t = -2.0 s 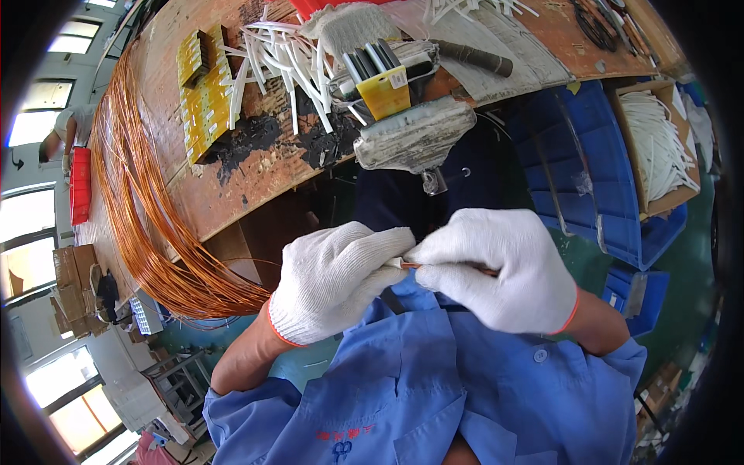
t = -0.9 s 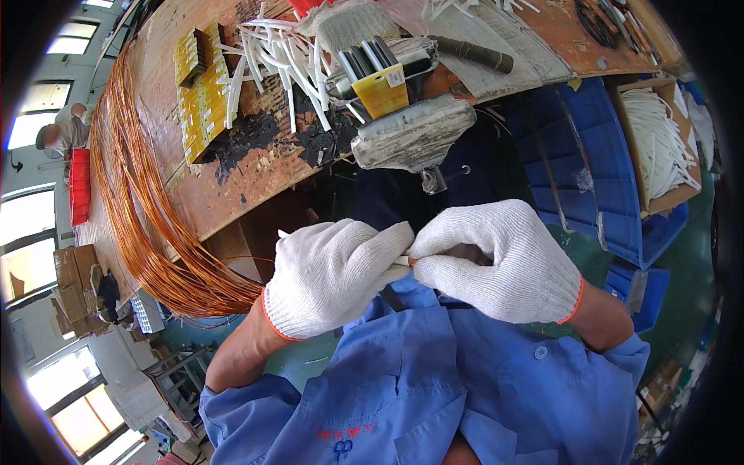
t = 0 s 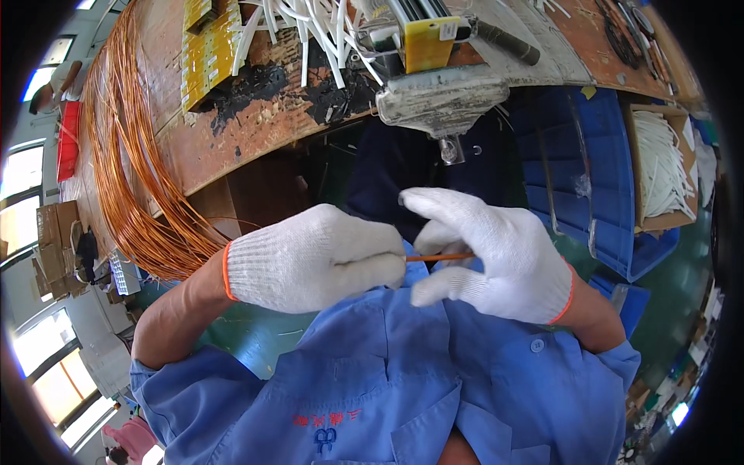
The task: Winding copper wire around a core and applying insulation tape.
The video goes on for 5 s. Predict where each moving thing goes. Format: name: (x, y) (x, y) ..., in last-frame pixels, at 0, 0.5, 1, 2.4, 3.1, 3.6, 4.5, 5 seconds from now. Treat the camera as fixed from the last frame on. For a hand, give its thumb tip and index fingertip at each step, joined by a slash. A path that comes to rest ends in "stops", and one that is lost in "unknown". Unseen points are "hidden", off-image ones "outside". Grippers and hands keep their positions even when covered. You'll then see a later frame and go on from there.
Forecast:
copper wire length: (437, 257) (419, 252) (423, 165) (408, 234) (427, 234) (284, 135) outside (409, 68)
long white insulating sleeve: hidden hidden hidden (364, 225) (253, 166) (321, 165) (360, 11) (438, 169)
left hand: (393, 273)/(389, 274) (400, 265)/(401, 269) (260, 190)/(273, 194) (350, 234)/(323, 218) (371, 225)/(352, 213) (427, 231)/(413, 223) (328, 39)/(337, 15) (405, 100)/(397, 96)
right hand: (416, 293)/(409, 208) (440, 265)/(433, 245) (567, 195)/(564, 185) (409, 250)/(408, 231) (446, 253)/(449, 241) (476, 247)/(474, 237) outside (467, 58)/(451, 38)

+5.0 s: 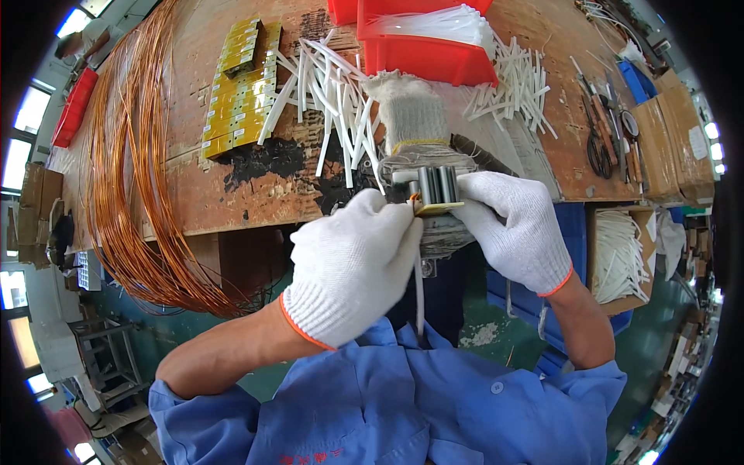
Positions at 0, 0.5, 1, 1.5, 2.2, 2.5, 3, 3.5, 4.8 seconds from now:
copper wire length: (415, 203) (476, 218) (476, 210) hidden hidden hidden (476, 224) (426, 213) (424, 210)
long white insulating sleeve: (418, 285) (409, 281) (406, 280) (408, 282) (410, 260) (408, 287) (409, 296) (426, 228) (413, 234)
white zip tie: hidden hidden (536, 51) (441, 237) (436, 256) (428, 278) (432, 276) hidden (436, 282)
left hand: (405, 228)/(399, 222) (403, 241)/(409, 208) (404, 232)/(408, 201) (421, 233)/(408, 185) (430, 227)/(413, 185) (424, 219)/(408, 180) (427, 221)/(415, 182) (446, 241)/(416, 196) (429, 222)/(415, 172)
right hand: (460, 204)/(453, 186) (514, 60)/(508, 62) (589, 72)/(580, 72) (516, 216)/(504, 211) (465, 207)/(440, 174) (461, 211)/(435, 162) (491, 267)/(491, 255) (392, 281)/(404, 259) (474, 197)/(461, 188)

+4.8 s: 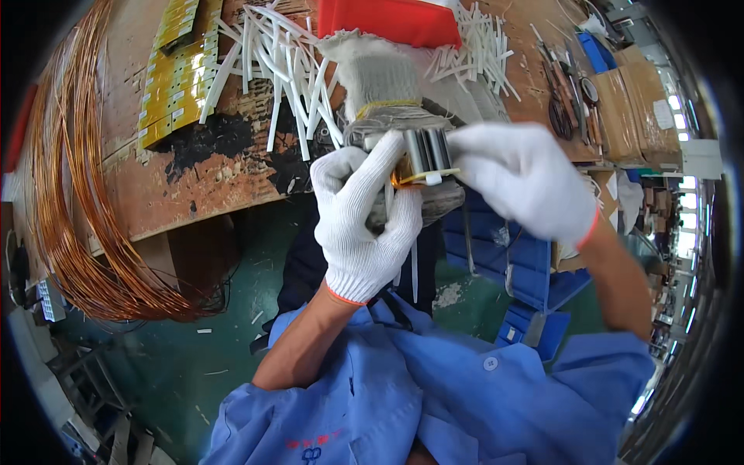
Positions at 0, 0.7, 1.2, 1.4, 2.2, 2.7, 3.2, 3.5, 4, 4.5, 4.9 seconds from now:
copper wire length: (398, 179) (388, 167) (394, 174) (389, 172) (420, 188) (404, 173) (379, 172) (401, 171) (402, 170) (551, 331) (444, 184)
long white insulating sleeve: (388, 207) (385, 279) (379, 281) (385, 279) (388, 200) stops
white zip tie: (414, 256) (426, 261) (423, 253) (406, 272) (405, 280) stops
left hand: (401, 191)/(386, 137) (409, 180)/(390, 149) (420, 178)/(386, 148) (416, 172)/(391, 149) (438, 200)/(401, 136) (432, 191)/(382, 136) (431, 187)/(376, 129) (435, 187)/(395, 140) (445, 190)/(406, 143) (450, 196)/(420, 157) (456, 195)/(422, 127)
right hand: (457, 162)/(438, 152) (435, 162)/(441, 158) (440, 157)/(444, 154) (441, 158)/(443, 153) (427, 295)/(444, 286) (437, 124)/(445, 136) (376, 266)/(380, 239) (459, 149)/(456, 155) (392, 122)/(402, 111) (381, 202)/(388, 174) (470, 270)/(478, 260)

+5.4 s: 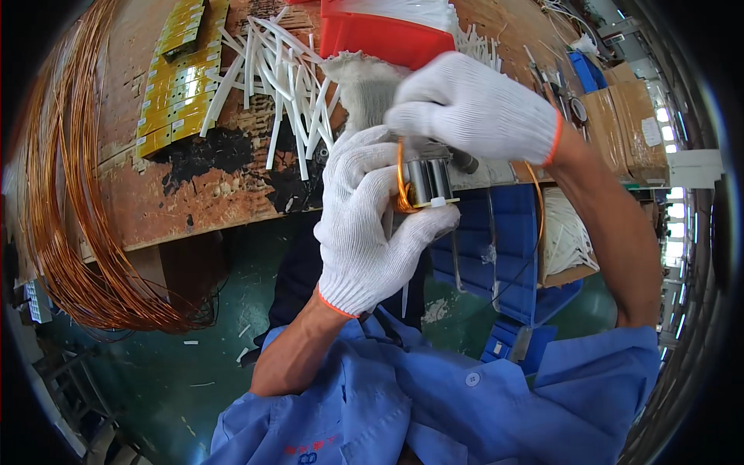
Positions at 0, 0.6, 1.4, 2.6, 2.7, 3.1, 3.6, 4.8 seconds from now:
copper wire length: (403, 192) hidden hidden (409, 196) (412, 197) (422, 200) (406, 192) (388, 193)
left hand: (437, 209)/(410, 173) (438, 224)/(413, 178) (423, 215)/(396, 165) (434, 214)/(386, 170) (421, 218)/(377, 183) (442, 226)/(404, 171) (424, 205)/(375, 168) (401, 205)/(349, 165)
right hand: (395, 128)/(427, 138) (371, 260)/(376, 230) (357, 270)/(365, 250) (401, 317)/(405, 300) (333, 236)/(341, 220) (448, 312)/(449, 298) (453, 219)/(462, 221) (379, 125)/(396, 129)

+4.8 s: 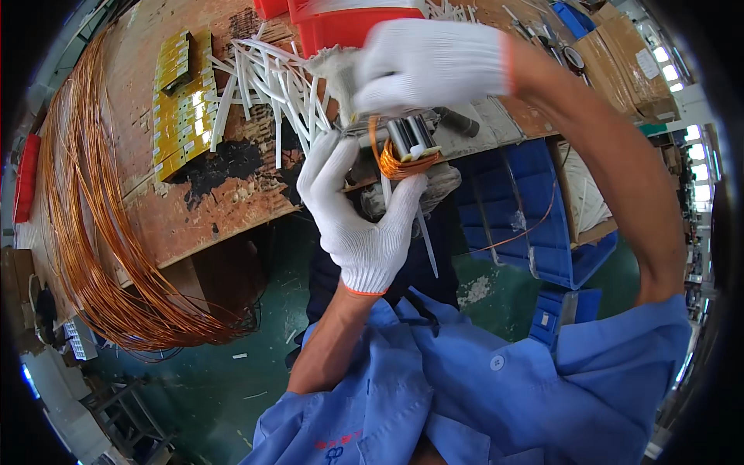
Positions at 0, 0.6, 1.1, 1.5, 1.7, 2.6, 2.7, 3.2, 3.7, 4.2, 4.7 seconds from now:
copper wire length: (401, 166) (405, 166) (417, 169) (420, 165) (422, 167) (417, 165) (419, 165) (419, 165) (419, 166) (434, 167) (417, 168)
left hand: (416, 177)/(358, 145) (421, 177)/(385, 142) (440, 177)/(382, 127) (434, 179)/(399, 130) (436, 178)/(403, 135) (445, 180)/(389, 135) (447, 180)/(397, 127) (462, 193)/(426, 143) (460, 190)/(404, 124) (458, 175)/(415, 118) (457, 177)/(411, 130)
right hand: (382, 105)/(399, 106) (399, 251)/(402, 210) (406, 108)/(429, 113) (470, 219)/(486, 219) (495, 188)/(499, 187) (380, 120)/(412, 111) (425, 113)/(451, 123) (395, 169)/(404, 147) (439, 295)/(440, 280) (486, 219)/(501, 218) (427, 118)/(442, 120)

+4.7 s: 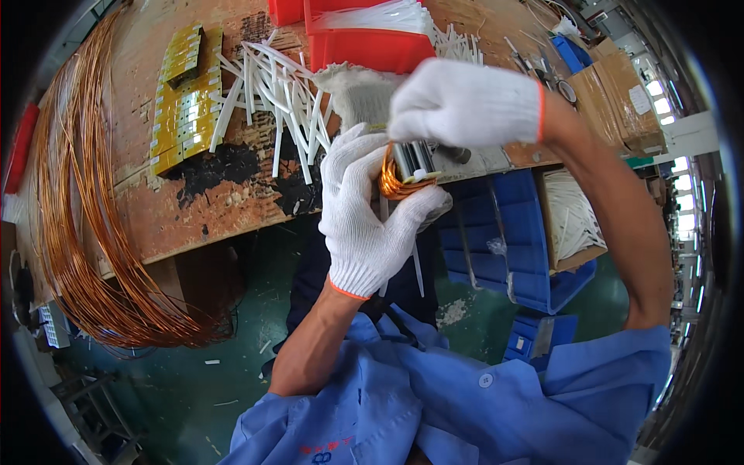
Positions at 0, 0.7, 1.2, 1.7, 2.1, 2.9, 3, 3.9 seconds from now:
copper wire length: (398, 186) (380, 192) (383, 190) (427, 188) (476, 206) (488, 213) (487, 213) (465, 202)
short white insulating sleeve: hidden hidden (475, 98) (496, 251) (521, 344) (511, 329) stops
left hand: (435, 196)/(394, 151) (425, 320)/(459, 309) (444, 313)/(469, 304) (491, 315)/(510, 300) (500, 315)/(501, 308) (507, 323)/(505, 315) stops
right hand: (409, 140)/(422, 142) (466, 344)/(450, 363) (485, 106)/(485, 97) (516, 267)/(513, 250) (503, 326)/(521, 308) (497, 337)/(515, 315) stops

